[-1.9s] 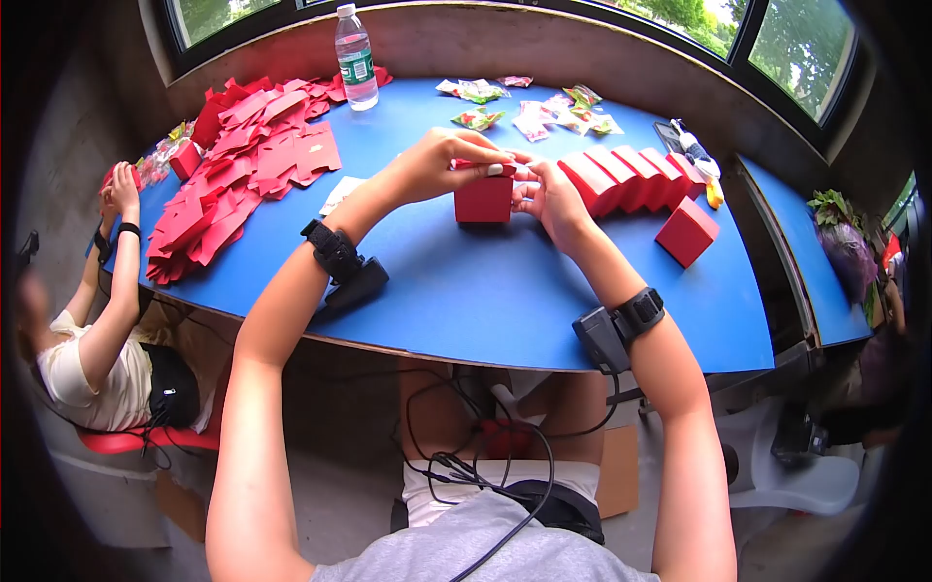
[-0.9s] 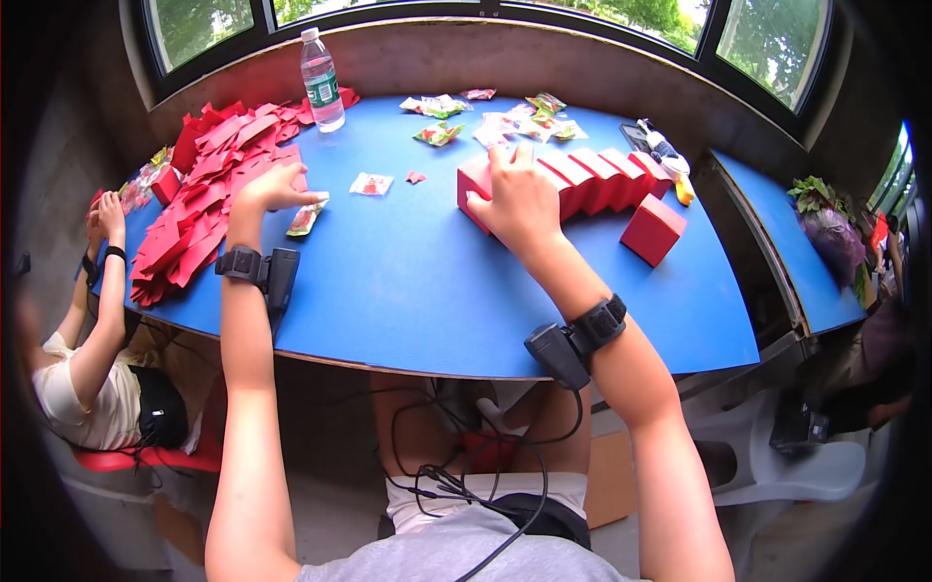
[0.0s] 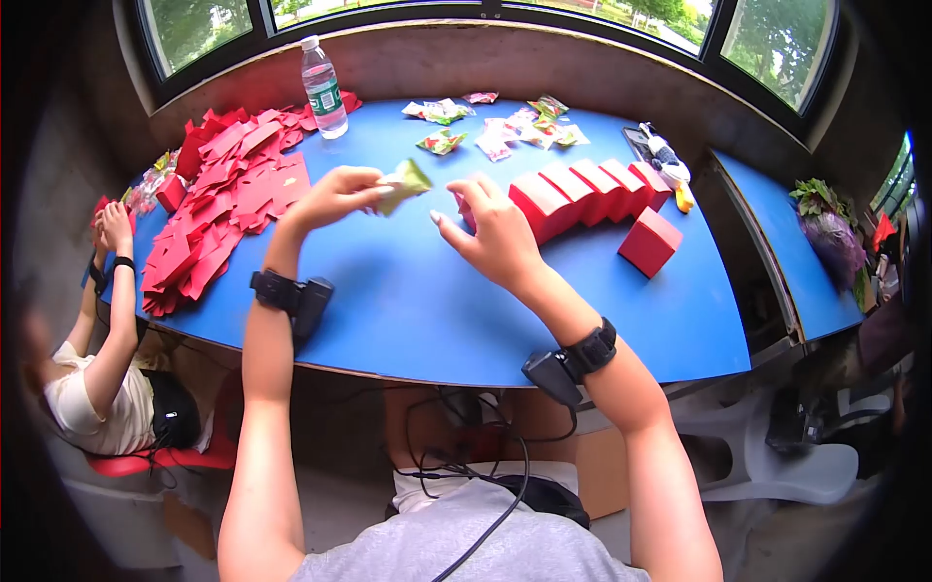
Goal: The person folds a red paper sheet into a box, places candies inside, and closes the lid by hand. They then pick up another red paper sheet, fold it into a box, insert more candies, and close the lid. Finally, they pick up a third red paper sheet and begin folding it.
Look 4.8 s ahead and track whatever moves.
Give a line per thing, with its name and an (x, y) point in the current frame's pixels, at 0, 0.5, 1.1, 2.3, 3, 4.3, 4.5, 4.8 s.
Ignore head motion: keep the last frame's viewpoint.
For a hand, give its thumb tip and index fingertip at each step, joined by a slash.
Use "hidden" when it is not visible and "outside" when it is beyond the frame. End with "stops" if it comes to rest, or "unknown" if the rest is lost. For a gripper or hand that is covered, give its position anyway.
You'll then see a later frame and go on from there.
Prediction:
red paper sheet folded into a box: hidden hidden hidden hidden (229, 144) (360, 117) (427, 137) (327, 129)
pale yellow-green candy packet: (402, 186) (427, 234) (435, 229) (425, 237) (421, 245) stops
left hand: (386, 193)/(386, 200) (414, 235)/(413, 241) (425, 241)/(433, 235) (304, 187)/(279, 169) (240, 146)/(240, 136) (305, 116)/(312, 120) (369, 140)/(375, 142) (289, 144)/(287, 142)
right hand: (439, 220)/(452, 195) (432, 237)/(438, 231) (442, 236)/(445, 228) (440, 248)/(447, 205) (441, 249)/(441, 216) (407, 237)/(415, 209) (411, 220)/(426, 193) (416, 231)/(405, 218)

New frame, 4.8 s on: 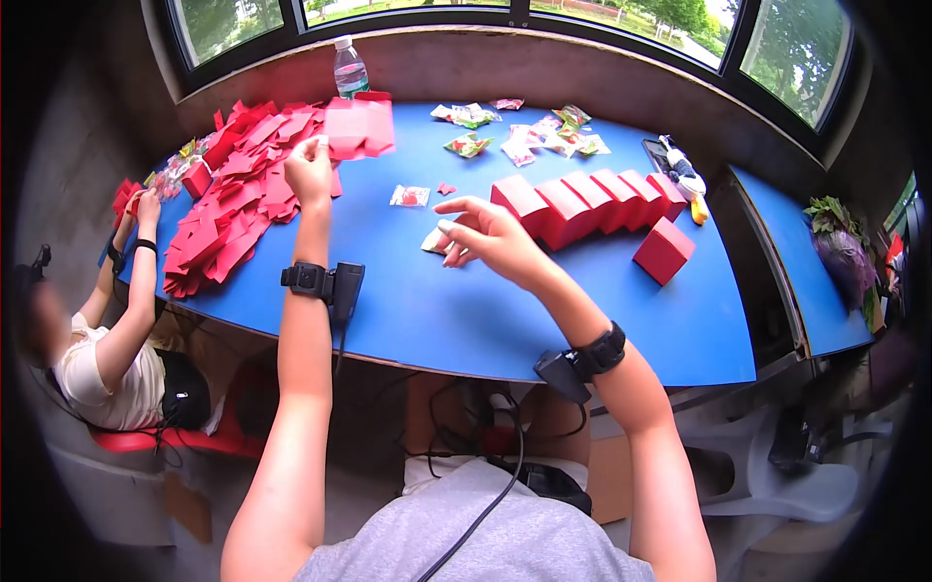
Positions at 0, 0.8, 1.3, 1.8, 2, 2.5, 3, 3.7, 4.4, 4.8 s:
red paper sheet folded into a box: (358, 127) (347, 145) (354, 142) (478, 105) (550, 144) (524, 177) (509, 196) (442, 165) (473, 201) (484, 203)
left hand: (321, 139)/(318, 137) (316, 153)/(310, 144) (319, 149)/(315, 140) (410, 120)/(415, 102) (479, 157)/(486, 132) (485, 195)/(495, 171) (462, 281)/(488, 145) (470, 199)/(433, 132) (479, 213)/(458, 178) (455, 188)/(454, 193)
right hand: (444, 227)/(434, 215) (681, 193)/(672, 182) (675, 191)/(672, 180) (660, 144)/(642, 143) (569, 151)/(541, 150) (530, 168)/(539, 148) (554, 162)/(505, 156) (491, 198)/(492, 213) (464, 235)/(490, 167) (483, 228)/(510, 186)

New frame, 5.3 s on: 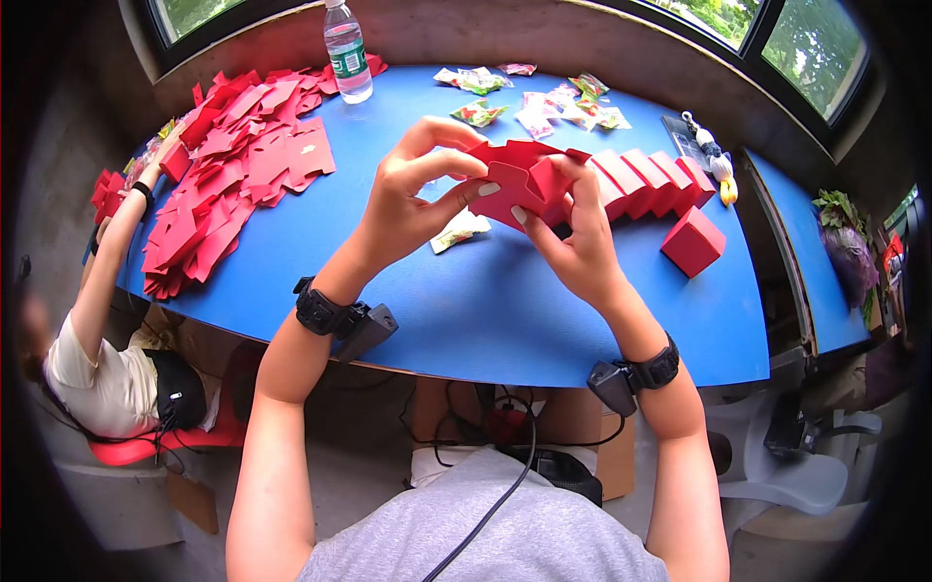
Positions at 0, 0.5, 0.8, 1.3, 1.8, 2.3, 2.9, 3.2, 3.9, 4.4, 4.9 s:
red paper sheet folded into a box: (521, 185) (534, 200) (540, 209) (513, 217) (512, 212) (504, 204) (502, 207) (501, 224) (492, 243) (486, 244) (494, 233)
left hand: (481, 186)/(486, 171) (501, 201)/(505, 177) (497, 198)/(498, 178) (502, 215)/(528, 175) (497, 202)/(494, 192) (481, 180)/(486, 175) (483, 179)/(496, 174) (482, 171)/(498, 174) (492, 204)/(477, 206) (485, 227)/(466, 216) (493, 222)/(477, 205)
right hand: (522, 211)/(549, 158) (527, 211)/(558, 179) (536, 208)/(570, 178) (507, 227)/(531, 190) (508, 235)/(521, 164) (516, 212)/(515, 167) (508, 227)/(509, 147) (506, 235)/(504, 159) (479, 265)/(488, 194) (476, 286)/(485, 200) (479, 271)/(507, 190)

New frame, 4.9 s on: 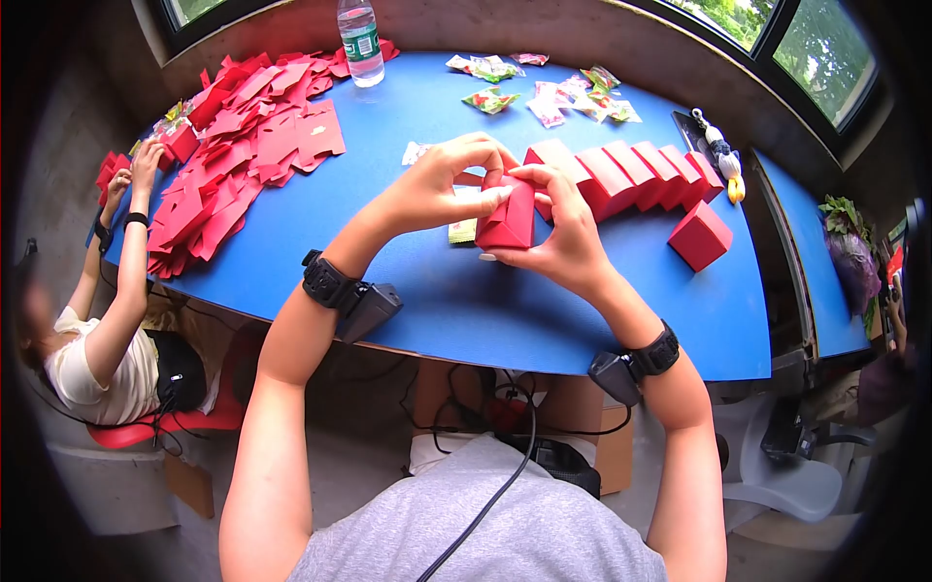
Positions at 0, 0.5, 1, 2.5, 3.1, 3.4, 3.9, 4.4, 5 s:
red paper sheet folded into a box: (505, 215) (522, 216) (503, 221) (502, 241) (500, 246) (496, 252) (499, 251) (505, 260) (511, 271)
clear-wrapped red candy: (415, 153) (415, 153) (415, 153) (415, 153) (415, 153) (415, 153) (435, 141) (506, 252) (526, 253)
left hand: (505, 204)/(489, 187) (462, 289)/(514, 101) (503, 213)/(530, 164) (496, 179)/(485, 187) (494, 187)/(490, 199) (423, 172)/(427, 143) (421, 154)/(417, 151) (477, 235)/(502, 229) (476, 262)/(491, 264)
right hand: (489, 254)/(520, 173) (562, 168)/(541, 153) (555, 169)/(509, 187) (511, 288)/(506, 200) (509, 288)/(496, 204) (512, 286)/(490, 211) (510, 286)/(503, 196) (514, 291)/(502, 192) (529, 293)/(499, 209)

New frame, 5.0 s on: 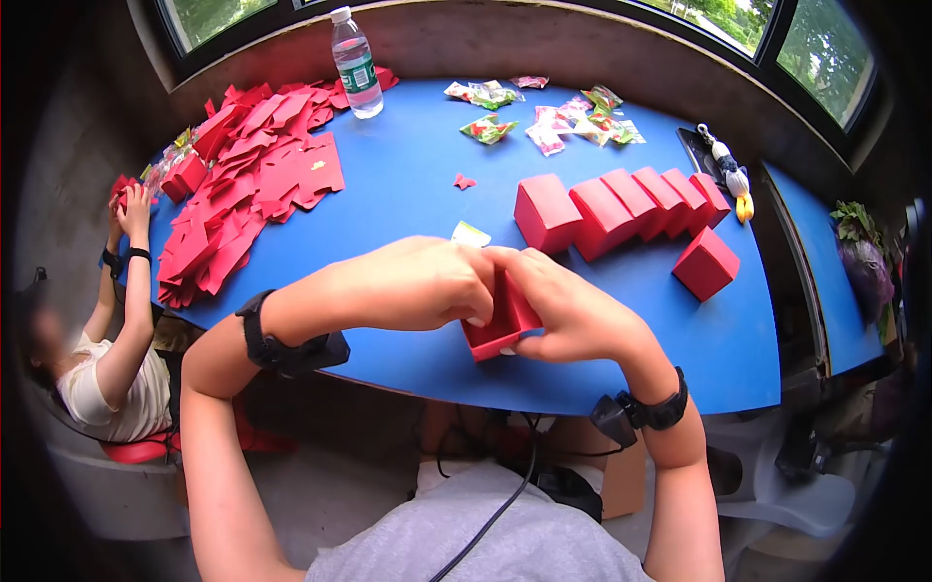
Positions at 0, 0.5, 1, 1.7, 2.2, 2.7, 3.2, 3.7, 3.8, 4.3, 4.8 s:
red paper sheet folded into a box: (499, 317) (527, 291) (534, 288) (532, 287) (530, 285) (528, 299) (527, 293) stops
pink-wrapped candy: (572, 112) (572, 112) (584, 124) (597, 140) (603, 133) (517, 288) (518, 296) (520, 293) (520, 293) (520, 293) hidden
clear-wrapped yellowish candy: (481, 95) (481, 95) (481, 95) (481, 95) (481, 95) (481, 95) (481, 95) (481, 95) (492, 93) (492, 132) (524, 285)
left hand: (463, 309)/(478, 312) (490, 129)/(495, 104) (546, 161)/(567, 120) (592, 150)/(583, 135) (606, 141)/(611, 131) (497, 293)/(520, 293) (500, 286)/(519, 279) (473, 101)/(494, 89) (480, 101)/(490, 96) (487, 140)/(496, 123) (505, 278)/(518, 275)
right hand: (518, 338)/(485, 255) (548, 319)/(505, 253) (556, 312)/(523, 245) (559, 308)/(525, 244) (554, 311)/(526, 231) (541, 320)/(524, 224) (544, 321)/(523, 225) (551, 317)/(526, 226) stops

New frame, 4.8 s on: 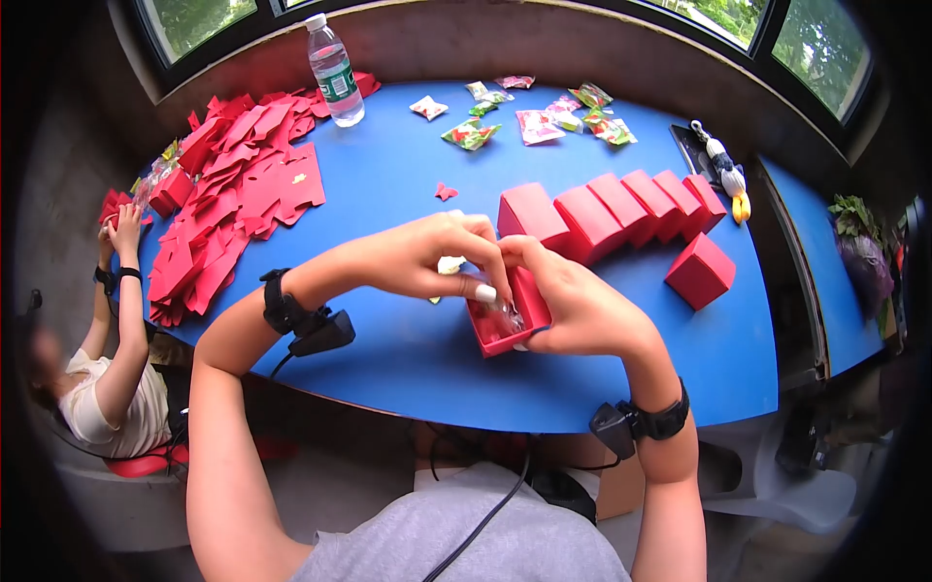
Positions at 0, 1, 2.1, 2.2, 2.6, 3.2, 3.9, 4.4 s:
red paper sheet folded into a box: (507, 313) (508, 308) (500, 315) (499, 316) (498, 314) (496, 316) (476, 297) (475, 291)
clear-wrapped yellowish candy: (502, 310) (481, 302) stops
small green-wrapped candy: (488, 103) (490, 96) (373, 188) (369, 184) (372, 195) (383, 221) stops
left hand: (483, 301)/(498, 297) (490, 113)/(477, 102) (383, 190)/(388, 167) (376, 185)/(383, 164) (370, 187)/(384, 170) (382, 192)/(386, 182) (445, 285)/(461, 246) (438, 254)/(440, 237)
right hand: (529, 335)/(501, 248) (536, 337)/(500, 238) (530, 343)/(488, 252) (529, 344)/(487, 252) (529, 346)/(486, 254) (528, 345)/(483, 256) (508, 321)/(483, 275) (501, 315)/(481, 279)

